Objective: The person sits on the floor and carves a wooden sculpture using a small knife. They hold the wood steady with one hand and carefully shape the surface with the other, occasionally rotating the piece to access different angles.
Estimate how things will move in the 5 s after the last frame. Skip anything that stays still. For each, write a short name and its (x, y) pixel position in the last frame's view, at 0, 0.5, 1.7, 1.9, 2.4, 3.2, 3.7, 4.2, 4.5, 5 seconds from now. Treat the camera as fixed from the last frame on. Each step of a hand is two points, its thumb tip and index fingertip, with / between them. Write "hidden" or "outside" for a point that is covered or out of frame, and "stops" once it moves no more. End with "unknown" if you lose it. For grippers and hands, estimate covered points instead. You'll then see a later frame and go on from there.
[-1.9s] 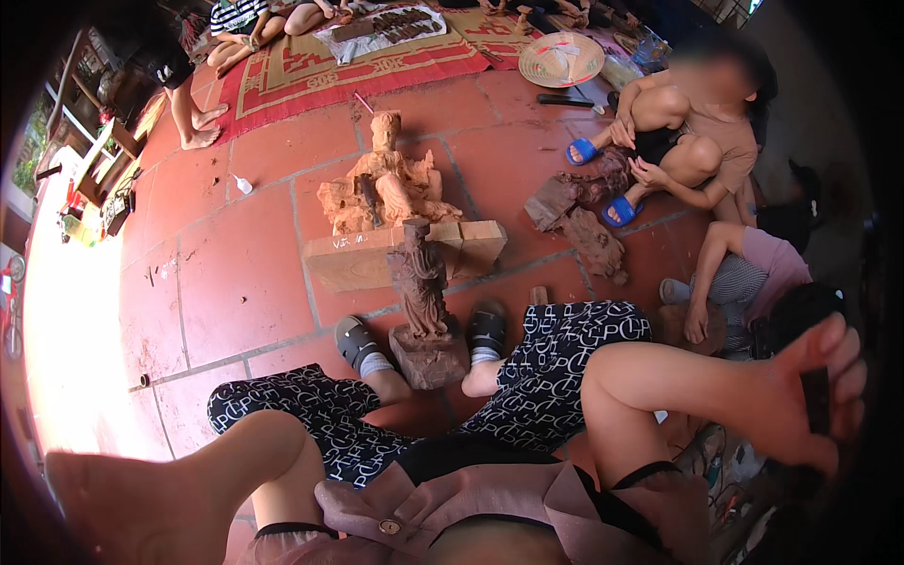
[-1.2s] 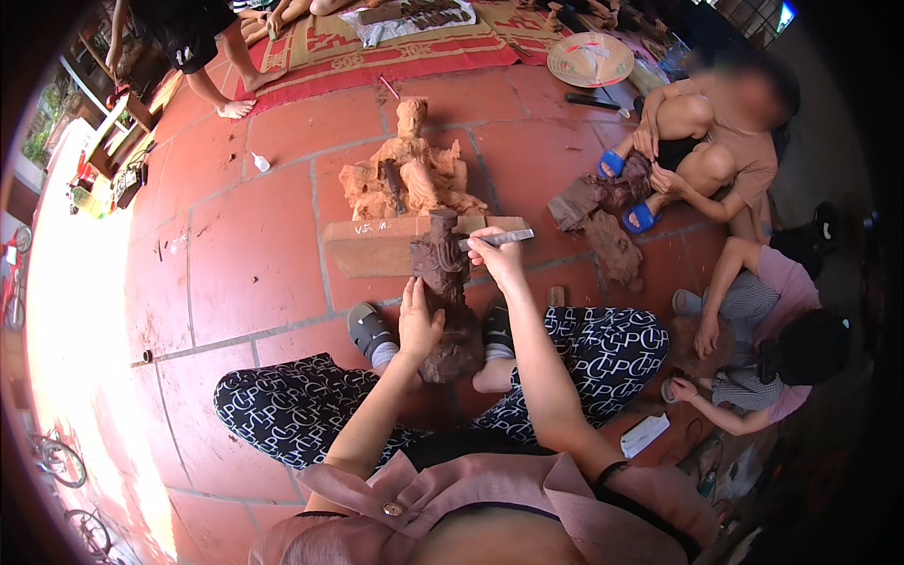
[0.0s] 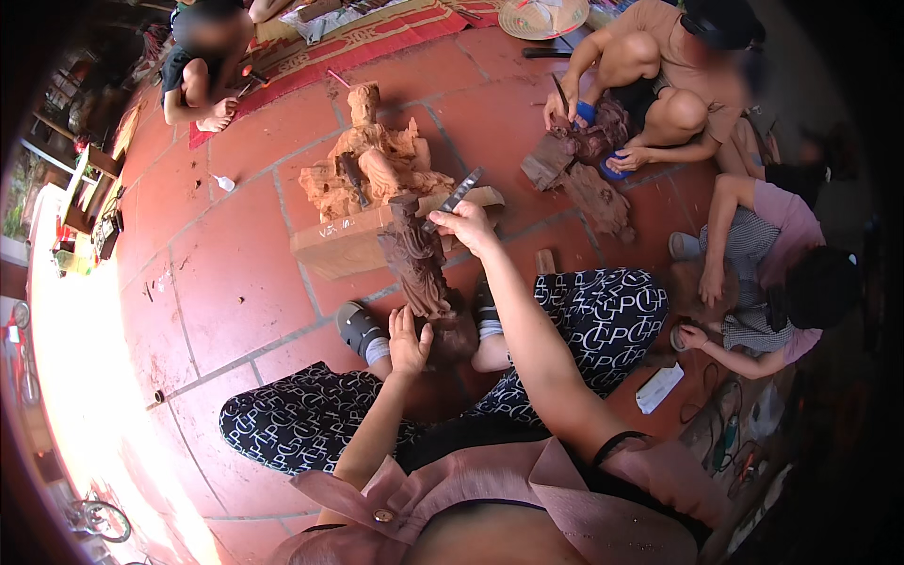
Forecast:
small flat metal carving knife: (459, 194) (461, 193) (440, 184) (438, 179) (440, 184) (439, 180) (455, 191) (449, 191) (484, 199) (455, 204)
right hand: (432, 213)/(436, 217) (433, 211)/(436, 215) (423, 212)/(425, 209) (421, 207)/(425, 210) (425, 207)/(430, 212) (426, 202)/(429, 210) (437, 207)/(442, 213) (431, 207)/(434, 210) (456, 205)/(459, 202) (431, 227)/(430, 226)

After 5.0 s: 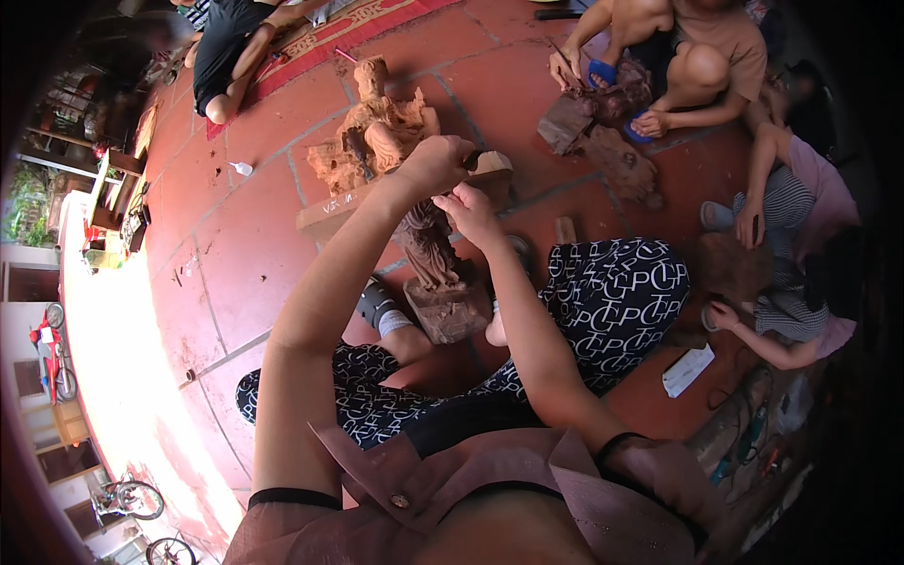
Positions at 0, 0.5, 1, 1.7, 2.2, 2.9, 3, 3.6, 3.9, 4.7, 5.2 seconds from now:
small flat metal carving knife: (460, 172) (451, 164) (465, 168) (466, 163) (468, 172) (458, 152) (458, 158) (451, 156) (467, 165) (479, 163) (480, 171)
left hand: (465, 171)/(472, 154) (461, 158)/(460, 145) (463, 168)/(466, 156) (469, 171)/(471, 154) (470, 173)/(471, 158) (462, 166)/(458, 147) (462, 172)/(457, 151) (454, 163)/(450, 148) (472, 159)/(476, 147) (477, 160)/(483, 152) (473, 167)/(488, 155)
right hand: (438, 198)/(437, 196) (437, 186)/(440, 181) (440, 194)/(447, 183) (442, 188)/(447, 177) (441, 194)/(447, 181) (437, 186)/(443, 170) (436, 187)/(443, 173) (435, 188)/(442, 177) (442, 188)/(446, 186) (443, 187)/(446, 189) (448, 182)/(449, 185)

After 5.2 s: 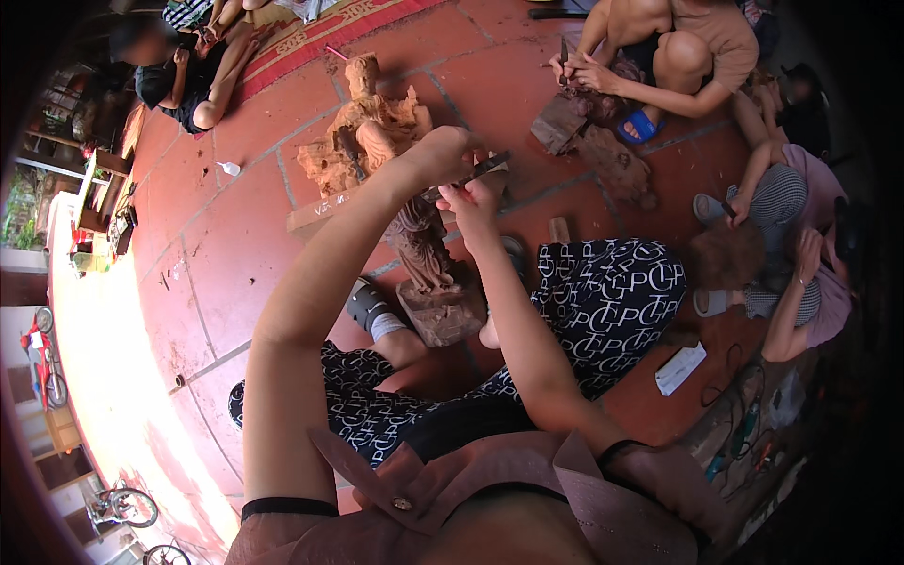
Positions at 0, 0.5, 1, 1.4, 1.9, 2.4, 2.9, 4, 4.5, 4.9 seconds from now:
small flat metal carving knife: (475, 171) (433, 163) (420, 155) (417, 150) (424, 158) (413, 155) (415, 154) (418, 152) (407, 155) (404, 153)
left hand: (468, 166)/(483, 154) (428, 172)/(431, 152) (417, 165)/(410, 152) (414, 159)/(408, 147) (419, 160)/(416, 146) (405, 158)/(402, 147) (410, 159)/(405, 144) (411, 157)/(407, 144) (406, 161)/(403, 149) (404, 163)/(399, 152)
right hand: (441, 182)/(443, 185) (415, 199)/(418, 187) (412, 198)/(414, 181) (413, 194)/(416, 182) (417, 193)/(421, 186) stops

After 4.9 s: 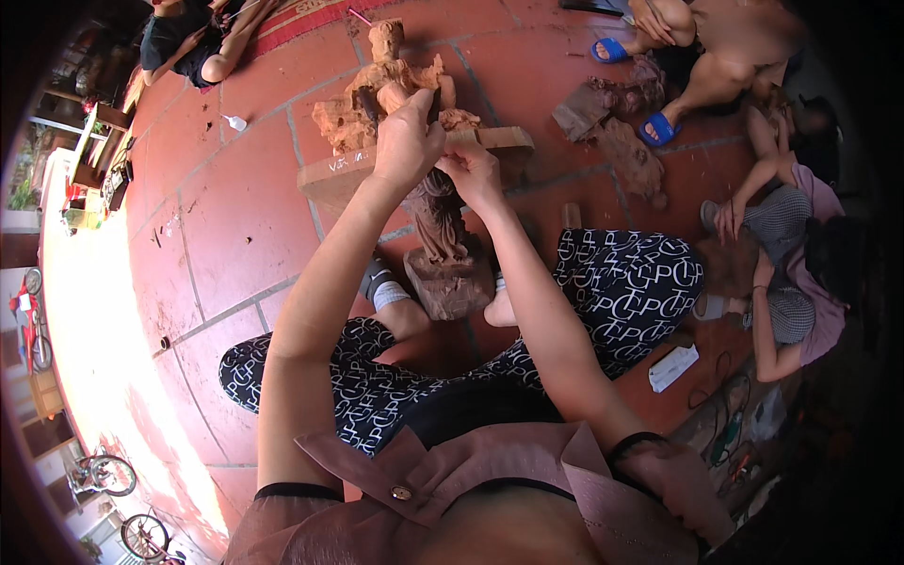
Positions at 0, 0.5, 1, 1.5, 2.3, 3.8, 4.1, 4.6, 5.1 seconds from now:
small flat metal carving knife: (432, 117) (427, 126) (427, 124) (444, 116) (443, 129) (454, 137) stops
left hand: (434, 127)/(429, 115) (431, 130)/(425, 117) (431, 130)/(426, 118) (439, 115)/(447, 101) (435, 134)/(441, 121) (456, 143)/(453, 125) (457, 140)/(452, 123) (441, 141)/(456, 122) (444, 141)/(464, 125)
right hand: (436, 164)/(440, 157) (438, 170)/(442, 163) (437, 173)/(442, 167) (427, 138)/(436, 123) (429, 150)/(427, 136) (434, 149)/(436, 145) (432, 147)/(438, 141) (436, 150)/(436, 143) (434, 153)/(437, 149)

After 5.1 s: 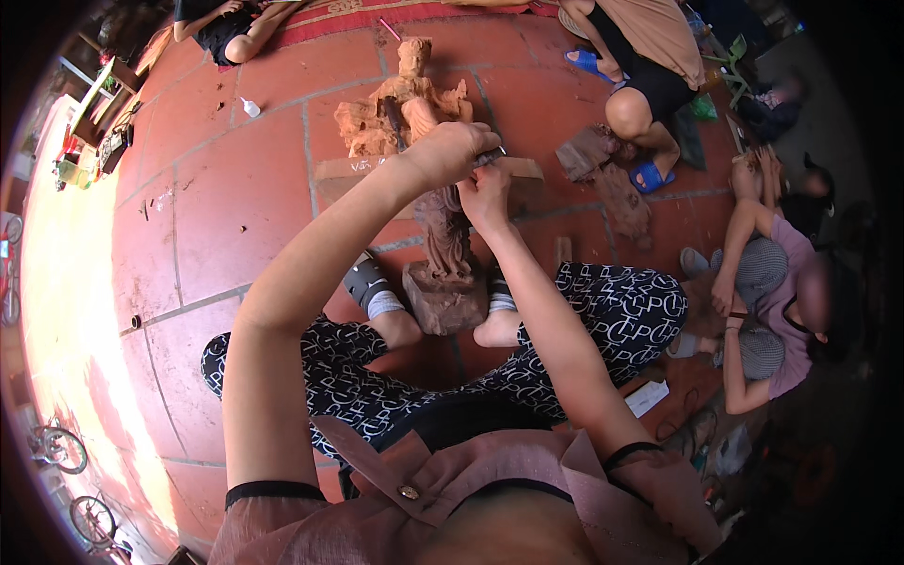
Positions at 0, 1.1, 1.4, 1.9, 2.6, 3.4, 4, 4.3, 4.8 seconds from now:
small flat metal carving knife: (483, 157) (479, 158) (481, 160) (478, 155) (477, 150) (478, 157) (460, 145) (455, 143) (450, 135)
left hand: (472, 161)/(492, 149) (469, 165)/(488, 152) (469, 163)/(490, 151) (465, 161)/(485, 147) (469, 161)/(475, 146) (467, 156)/(482, 145) (461, 157)/(463, 140) (454, 147)/(455, 135) (453, 141)/(445, 133)
right hand: (456, 171)/(459, 168) (454, 174)/(460, 163) (453, 174)/(459, 167) (454, 179)/(459, 169) (454, 171)/(460, 158) (454, 169)/(459, 162) (445, 164)/(448, 148) (442, 166)/(448, 152) (442, 158)/(444, 146)

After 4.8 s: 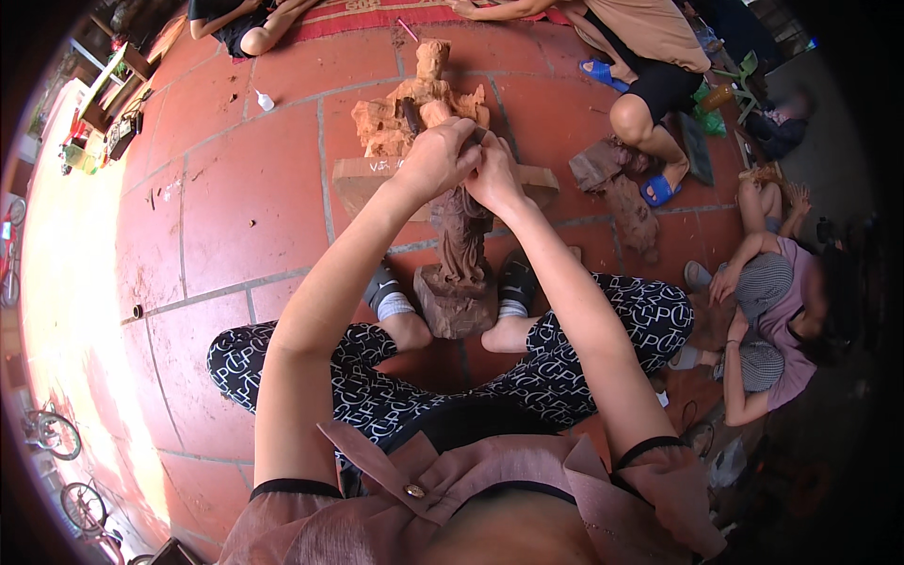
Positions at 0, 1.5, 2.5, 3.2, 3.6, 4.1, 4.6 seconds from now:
small flat metal carving knife: (473, 141) (475, 132) (474, 126) (457, 122) (458, 131) (451, 128) (463, 120)
left hand: (476, 148)/(469, 139) (478, 138)/(464, 129) (476, 136)/(463, 129) (463, 121)/(450, 118) (459, 127)/(449, 124) (453, 122)/(444, 121) (467, 123)/(454, 119)

